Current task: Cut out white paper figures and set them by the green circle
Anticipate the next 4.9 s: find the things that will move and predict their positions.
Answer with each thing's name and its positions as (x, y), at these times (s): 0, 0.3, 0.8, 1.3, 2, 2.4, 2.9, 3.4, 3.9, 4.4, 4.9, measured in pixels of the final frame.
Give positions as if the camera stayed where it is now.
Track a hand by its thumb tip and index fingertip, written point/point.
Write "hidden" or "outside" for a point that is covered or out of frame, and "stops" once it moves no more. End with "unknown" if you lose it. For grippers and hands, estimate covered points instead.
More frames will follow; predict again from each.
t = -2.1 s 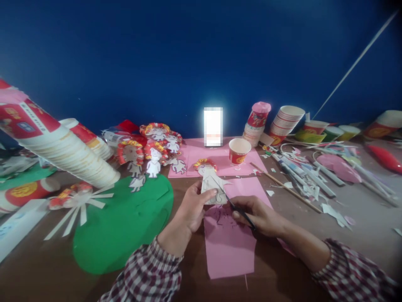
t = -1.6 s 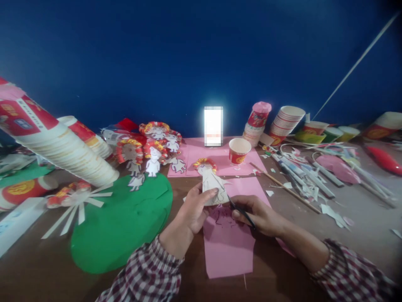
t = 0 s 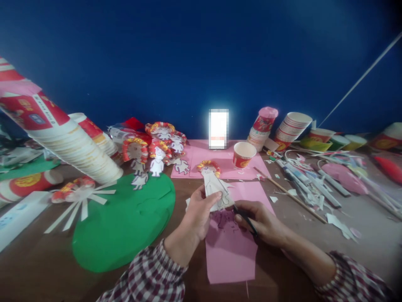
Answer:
white paper cup piece with drawn figure: (218, 193) (218, 192) (218, 192) (218, 192) (221, 198) (221, 198) (221, 198) (225, 203) stops
right hand: (232, 217)/(235, 221) (232, 216)/(231, 219) (231, 216)/(226, 215) (232, 217)/(233, 220) (233, 223)/(228, 217) (232, 221)/(227, 217) (230, 221)/(229, 219) (233, 223)/(230, 219) (235, 222)/(230, 220) (235, 222)/(229, 218) (235, 226)/(235, 223)

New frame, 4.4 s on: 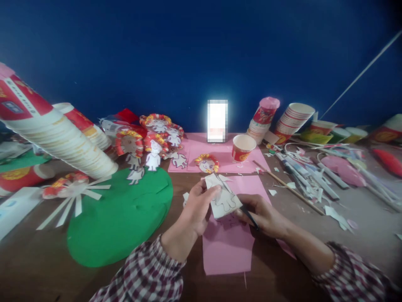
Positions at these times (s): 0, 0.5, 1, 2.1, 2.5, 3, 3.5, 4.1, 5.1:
white paper cup piece with drawn figure: (223, 197) (224, 197) (225, 198) (225, 198) (226, 198) (233, 198) (234, 195) (225, 200) (223, 199)
black-handled scissors: (241, 206) (242, 207) (243, 207) (244, 208) (244, 208) (247, 210) (249, 209) (245, 209) (241, 208)
right hand: (234, 216)/(227, 212) (234, 220)/(234, 217) (234, 219)/(236, 218) (236, 219)/(236, 217) (235, 221)/(236, 216) (239, 221)/(240, 219) (240, 220)/(241, 217) (236, 220)/(236, 219) (233, 221)/(237, 219)

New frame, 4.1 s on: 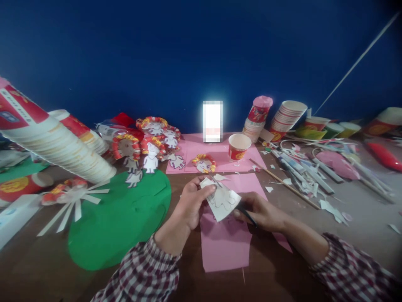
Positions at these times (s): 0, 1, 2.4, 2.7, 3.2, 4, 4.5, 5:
white paper cup piece with drawn figure: (221, 199) (219, 198) (224, 200) (221, 198) (221, 196) (229, 195) (230, 195) (230, 191)

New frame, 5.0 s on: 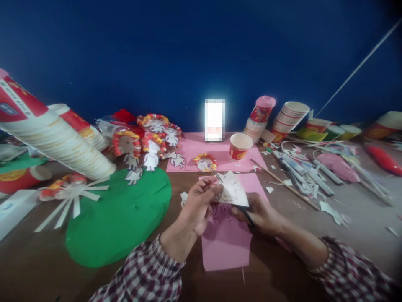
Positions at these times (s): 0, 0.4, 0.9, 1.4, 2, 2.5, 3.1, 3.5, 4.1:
white paper cup piece with drawn figure: (231, 190) (232, 191) (222, 186) (216, 184) stops
black-handled scissors: (239, 209) (240, 205) (235, 204) (232, 198) stops
left hand: (222, 184)/(215, 180) (224, 186)/(215, 178) (224, 186)/(215, 179) (230, 191)/(221, 182) stops
right hand: (230, 217)/(241, 216) (231, 215)/(240, 215) (230, 212)/(233, 213) (233, 207)/(230, 208) (236, 207)/(235, 209) (236, 207)/(231, 206) (236, 207)/(234, 208) stops

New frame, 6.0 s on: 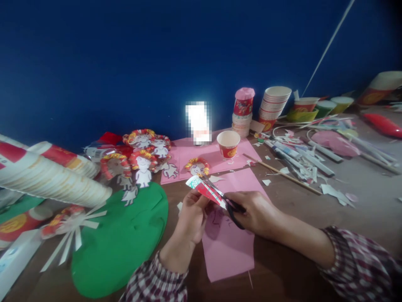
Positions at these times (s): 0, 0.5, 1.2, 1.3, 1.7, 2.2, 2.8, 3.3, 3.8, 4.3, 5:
white paper cup piece with drawn figure: (205, 190) (206, 189) (208, 191) (208, 191) (207, 191) (205, 192) (201, 194) (200, 197) (204, 191) (228, 196) (230, 193)
black-handled scissors: (224, 199) (225, 199) (225, 199) (225, 199) (225, 199) (225, 199) (224, 199) (224, 202) (224, 197) (240, 178) (243, 178)
left hand: (217, 191)/(212, 192) (216, 190)/(212, 190) (217, 191)/(214, 190) (218, 191)/(214, 191) (217, 192)/(212, 192) (217, 194)/(212, 192) (215, 196)/(210, 196) (215, 199)/(210, 197) (205, 189)/(201, 191) (222, 199)/(218, 200) (226, 199)/(222, 194)
right hand: (231, 210)/(226, 209) (233, 210)/(227, 210) (234, 208)/(227, 205) (234, 208)/(227, 204) (233, 209)/(227, 205) (234, 210)/(230, 208) (234, 210)/(227, 205) (234, 209)/(227, 205) (234, 205)/(229, 204) (231, 196)/(229, 183) (235, 190)/(234, 186)

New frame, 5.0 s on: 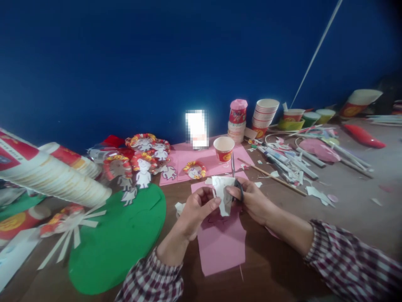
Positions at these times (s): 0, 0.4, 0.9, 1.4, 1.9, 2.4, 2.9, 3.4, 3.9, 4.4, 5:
white paper cup piece with drawn figure: (224, 192) (221, 197) (219, 201) (218, 199) (218, 198) (214, 193) (215, 193) (212, 193) (199, 186) stops
black-handled scissors: (235, 179) (237, 175) (233, 179) (233, 179) (233, 179) (233, 180) (231, 182) (229, 184) (219, 202) stops
left hand: (220, 197)/(216, 194) (216, 196)/(214, 198) (215, 196)/(213, 197) (214, 192)/(213, 194) (214, 193)/(210, 195) (202, 184)/(209, 186) (212, 191)/(209, 188) (209, 189)/(206, 187) (194, 182)/(191, 184) stops
right hand: (228, 188)/(227, 186) (228, 185)/(228, 176) (226, 193)/(225, 179) (225, 192)/(225, 180) (224, 193)/(225, 181) (225, 193)/(226, 180) (221, 196)/(223, 183) (220, 198)/(220, 183) (216, 210)/(213, 211) (215, 216)/(215, 215) (218, 209)/(215, 213)

